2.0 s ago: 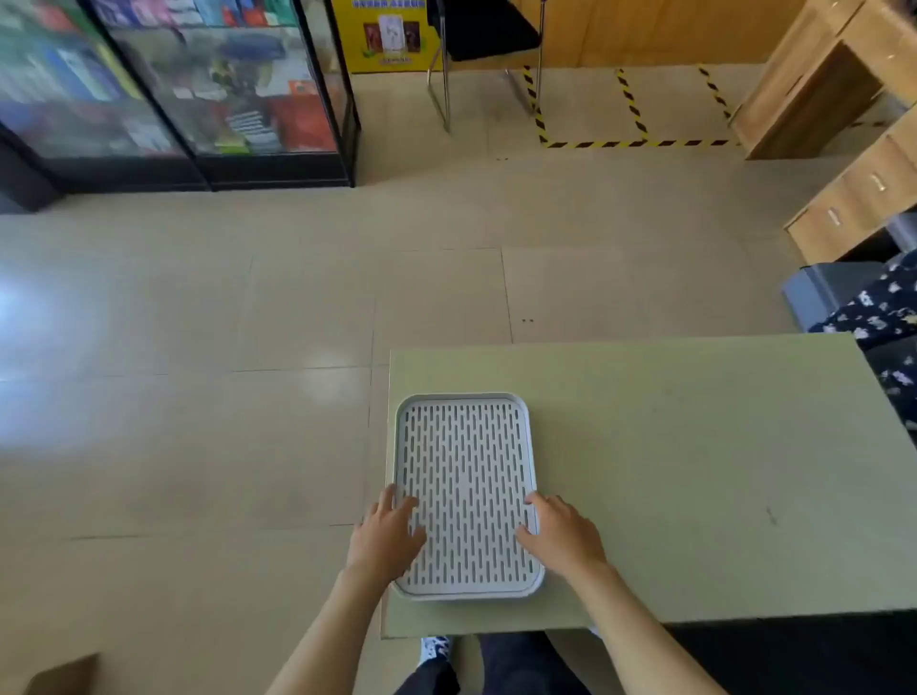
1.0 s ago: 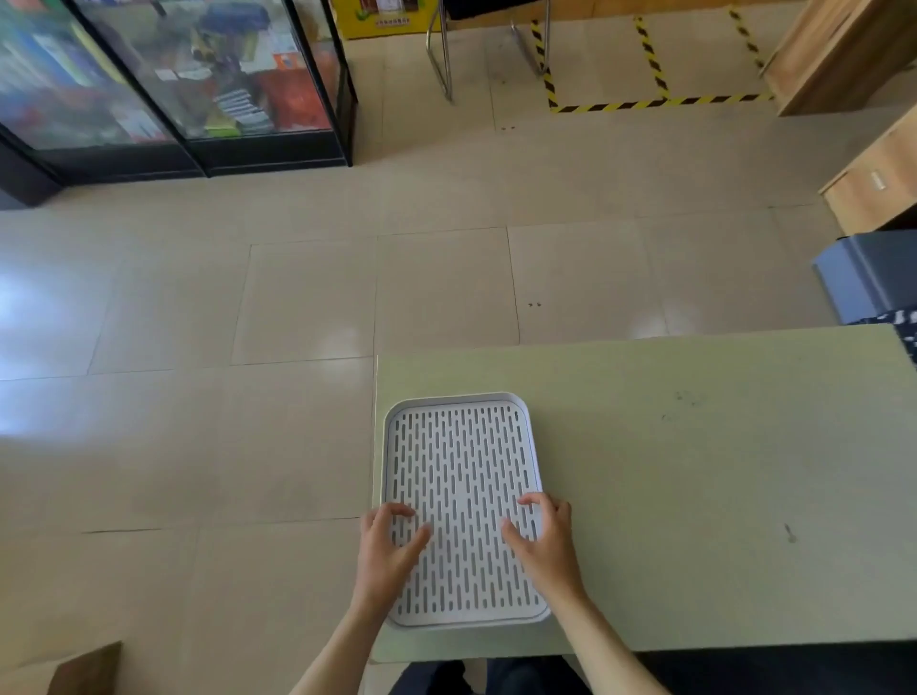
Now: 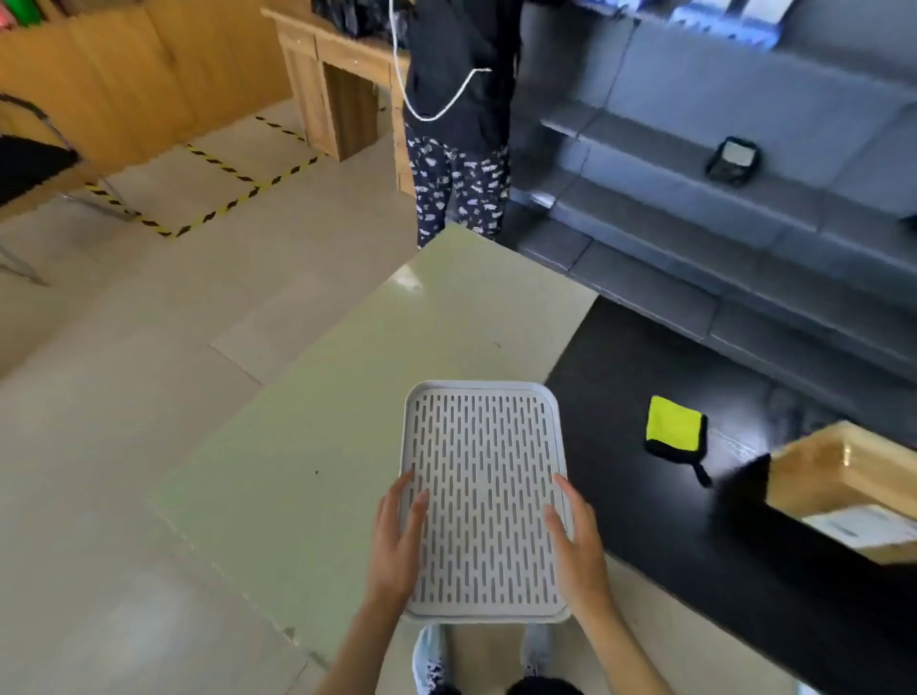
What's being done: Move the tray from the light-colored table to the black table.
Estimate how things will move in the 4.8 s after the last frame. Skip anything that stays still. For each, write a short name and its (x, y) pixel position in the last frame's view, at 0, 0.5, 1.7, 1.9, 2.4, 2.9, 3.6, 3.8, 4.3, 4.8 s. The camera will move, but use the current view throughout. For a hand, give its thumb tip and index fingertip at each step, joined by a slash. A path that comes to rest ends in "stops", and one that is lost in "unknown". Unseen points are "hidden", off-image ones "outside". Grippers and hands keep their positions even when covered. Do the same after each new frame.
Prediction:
white slotted plastic tray: (484, 497) (726, 603) outside outside outside outside outside stops
left hand: (421, 496)/(413, 473) (658, 564)/(646, 535) outside outside outside outside outside outside outside outside
right hand: (546, 506)/(554, 477) (839, 663)/(814, 622) outside outside outside outside outside outside outside outside

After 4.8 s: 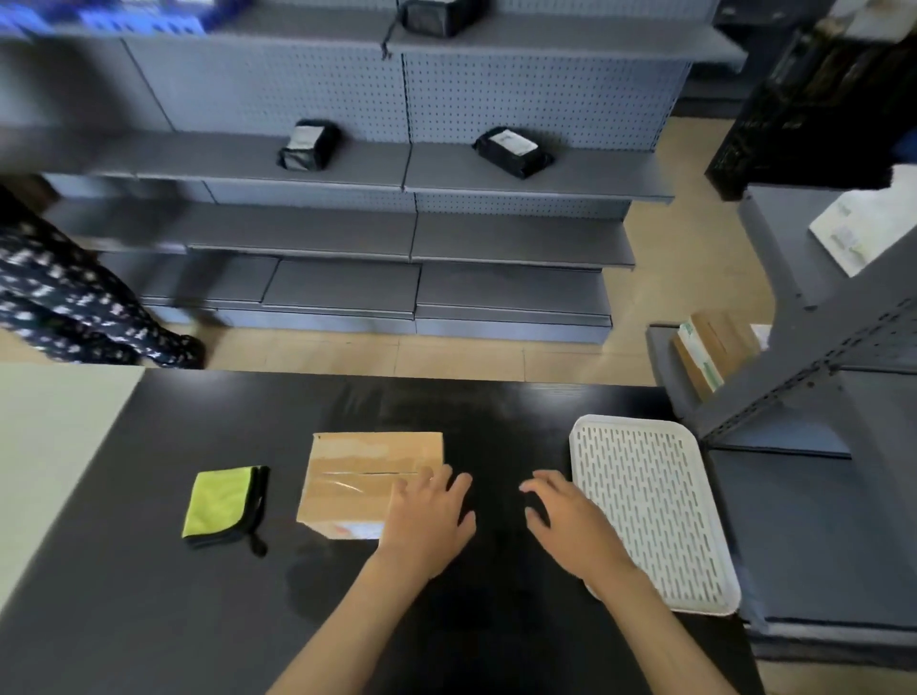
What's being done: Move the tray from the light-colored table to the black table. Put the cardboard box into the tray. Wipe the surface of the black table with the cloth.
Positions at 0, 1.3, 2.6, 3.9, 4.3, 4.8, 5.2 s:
taped cardboard box with white label: (368, 483) (399, 449) (653, 446) (668, 453) stops
left hand: (472, 507)/(464, 471) (335, 481)/(330, 432) (690, 472)/(670, 423) (458, 504)/(457, 466) (294, 559)/(299, 523) (193, 572)/(194, 546) (185, 526)/(182, 507)
right hand: (529, 507)/(521, 483) (422, 484)/(432, 444) (737, 471)/(748, 437) (539, 505)/(538, 476) (367, 554)/(372, 522) (257, 568)/(263, 542) (243, 514)/(247, 495)

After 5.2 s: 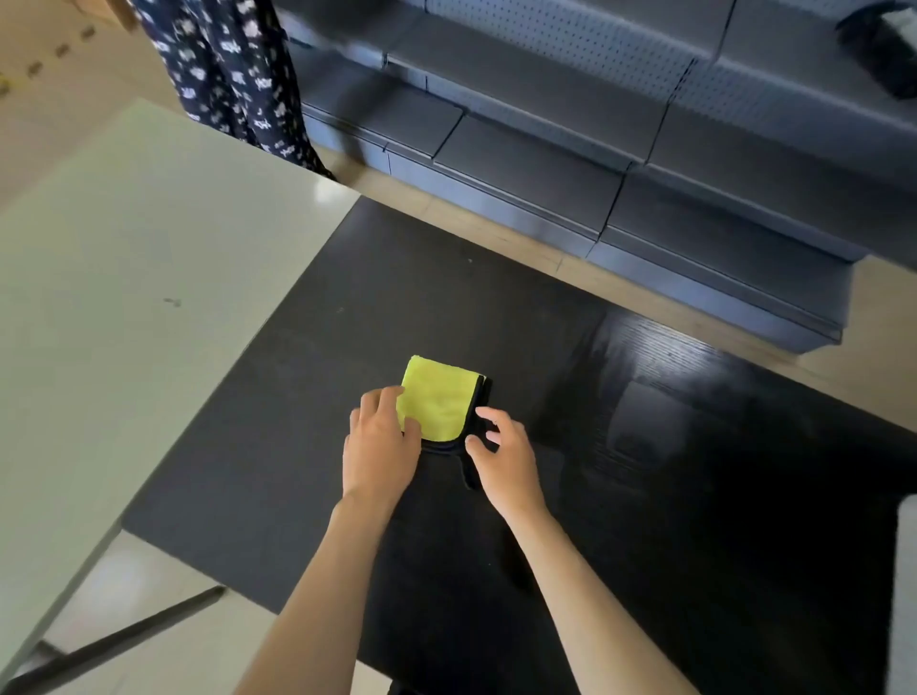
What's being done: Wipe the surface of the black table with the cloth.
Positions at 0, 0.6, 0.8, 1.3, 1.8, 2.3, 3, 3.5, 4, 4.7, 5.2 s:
yellow-green cloth with black trim: (440, 401) (469, 418) (537, 446) (706, 547) (775, 585) (763, 576) (782, 543) (824, 426) (786, 587) (754, 597) (769, 410)
left hand: (407, 422)/(402, 394) (448, 417)/(459, 394) (525, 445)/(536, 416) (697, 551)/(720, 521) (780, 599)/(800, 581) (707, 464)/(703, 430) (700, 451)/(693, 419) (687, 453)/(694, 417) (688, 454)/(692, 418) (670, 450)/(677, 419) (663, 453)/(677, 418)
right hand: (475, 437)/(476, 411) (496, 418)/(503, 406) (575, 445)/(583, 431) (762, 584)/(779, 554) (819, 621)/(836, 598) (775, 551)/(802, 518) (786, 564)/(807, 526) (820, 446)/(841, 409) (793, 638)/(812, 581) (756, 634)/(771, 585) (780, 429)/(783, 392)

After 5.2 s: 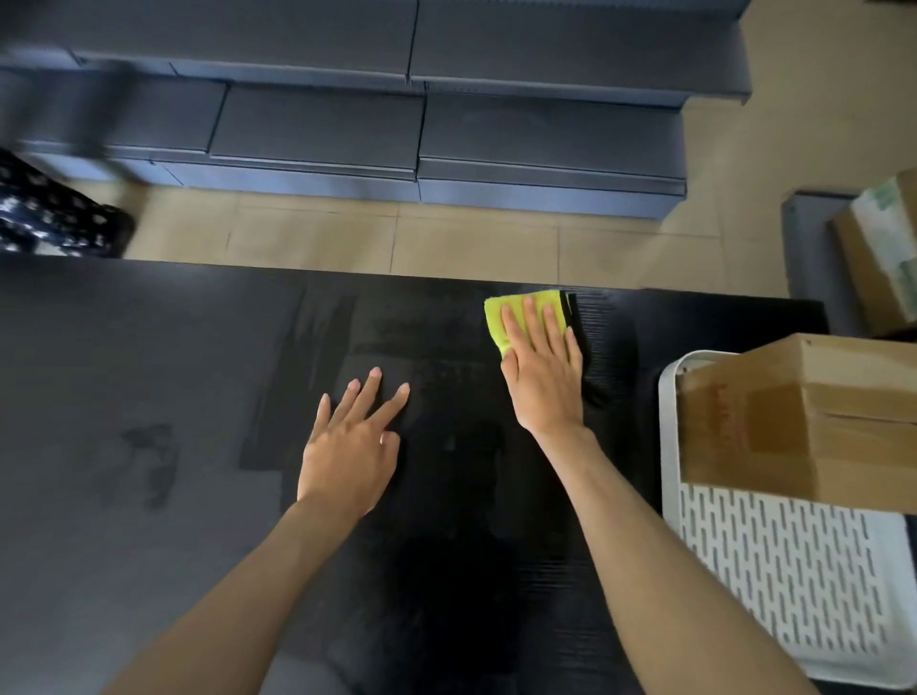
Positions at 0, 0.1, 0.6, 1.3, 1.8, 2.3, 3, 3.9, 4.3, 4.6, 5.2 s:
yellow-green cloth with black trim: (527, 324) (528, 308) (494, 466) (450, 648) (468, 394) (471, 298) (386, 602) (405, 407) (419, 301) (411, 317) (308, 635)
left hand: (385, 429)/(397, 381) (384, 430)/(398, 381) (371, 489)/(386, 435) (269, 557)/(281, 495) (279, 464)/(268, 404) (296, 453)/(271, 402) (228, 550)/(223, 495) (265, 502)/(241, 455) (270, 506)/(237, 457) (264, 506)/(239, 454) (168, 571)/(174, 505)
right hand: (514, 350)/(514, 305) (513, 333)/(513, 290) (479, 506)/(481, 451) (424, 687)/(434, 619) (448, 418)/(454, 368) (451, 321)/(458, 277) (362, 641)/(372, 578) (378, 436)/(390, 380) (393, 323)/(404, 275) (383, 346)/(395, 293) (278, 674)/(293, 602)

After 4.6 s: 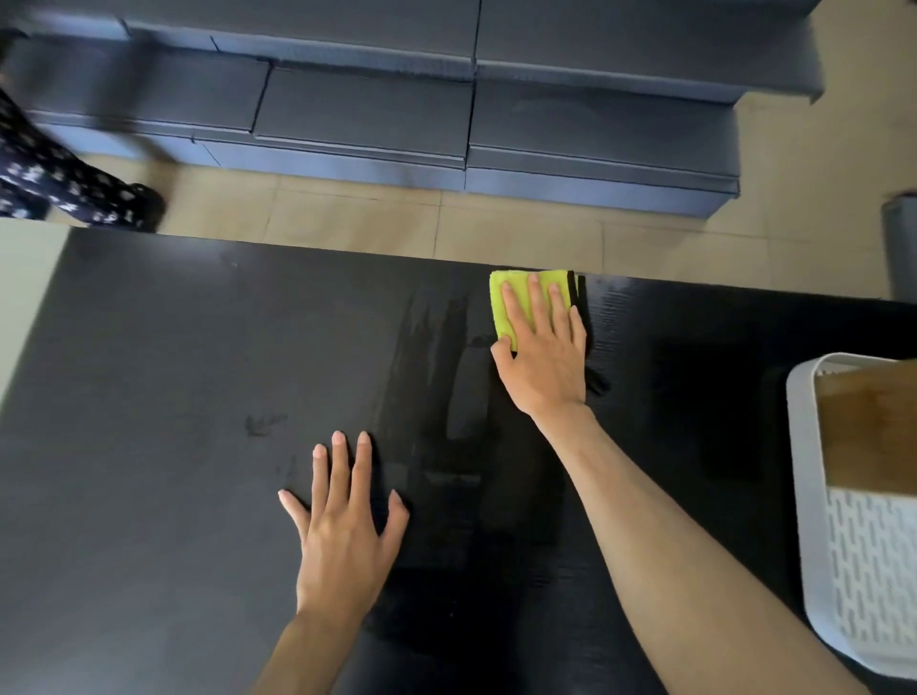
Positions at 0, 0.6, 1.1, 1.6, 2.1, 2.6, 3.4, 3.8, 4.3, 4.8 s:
yellow-green cloth with black trim: (534, 308) (446, 631) (445, 603) (484, 349) (481, 279) (404, 519) (371, 578) (400, 374) (399, 268) (357, 407)
left hand: (390, 499)/(358, 444) (310, 564)/(317, 497) (296, 540)/(309, 484) (312, 436)/(317, 398) (319, 438)/(323, 403) (280, 496)/(282, 437) (254, 544)/(253, 482) (277, 521)/(270, 471) (294, 521)/(279, 470) (251, 545)/(256, 492)
right hand: (505, 337)/(515, 283) (414, 670)/(430, 598) (410, 639)/(428, 567) (457, 379)/(469, 323) (456, 307)/(464, 255) (378, 562)/(389, 492) (343, 623)/(354, 545) (375, 408)/(384, 347) (376, 296)/(383, 243) (338, 450)/(341, 385)

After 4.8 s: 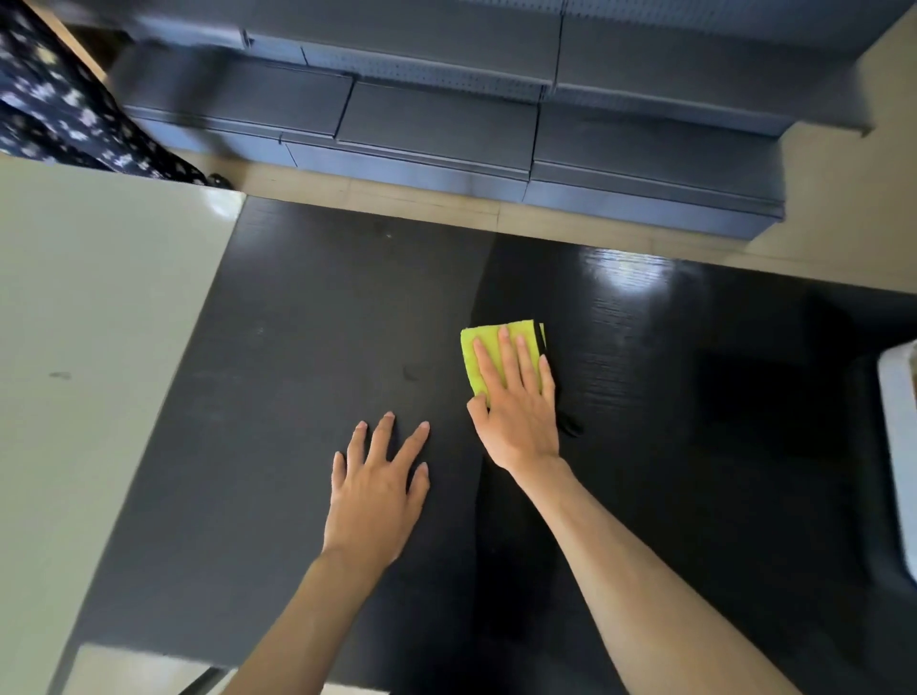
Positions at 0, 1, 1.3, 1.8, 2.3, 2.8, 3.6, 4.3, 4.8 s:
yellow-green cloth with black trim: (503, 358) (554, 582) (687, 602) (869, 646) (839, 579) (625, 519) (517, 432) (818, 479) (827, 435)
left hand: (421, 465)/(419, 424) (434, 651)/(436, 596) (557, 655)/(560, 599) (688, 632)/(688, 578) (639, 601)/(641, 545) (457, 554)/(458, 499) (416, 501)/(418, 447) (633, 467)/(636, 417) (630, 464)/(627, 415)
right hand: (485, 395)/(488, 339) (531, 612)/(546, 558) (658, 629)/(675, 573) (838, 673)/(854, 614) (807, 597)/(825, 545) (590, 543)/(613, 490) (490, 454)/(508, 404) (796, 505)/(810, 455) (792, 454)/(812, 410)

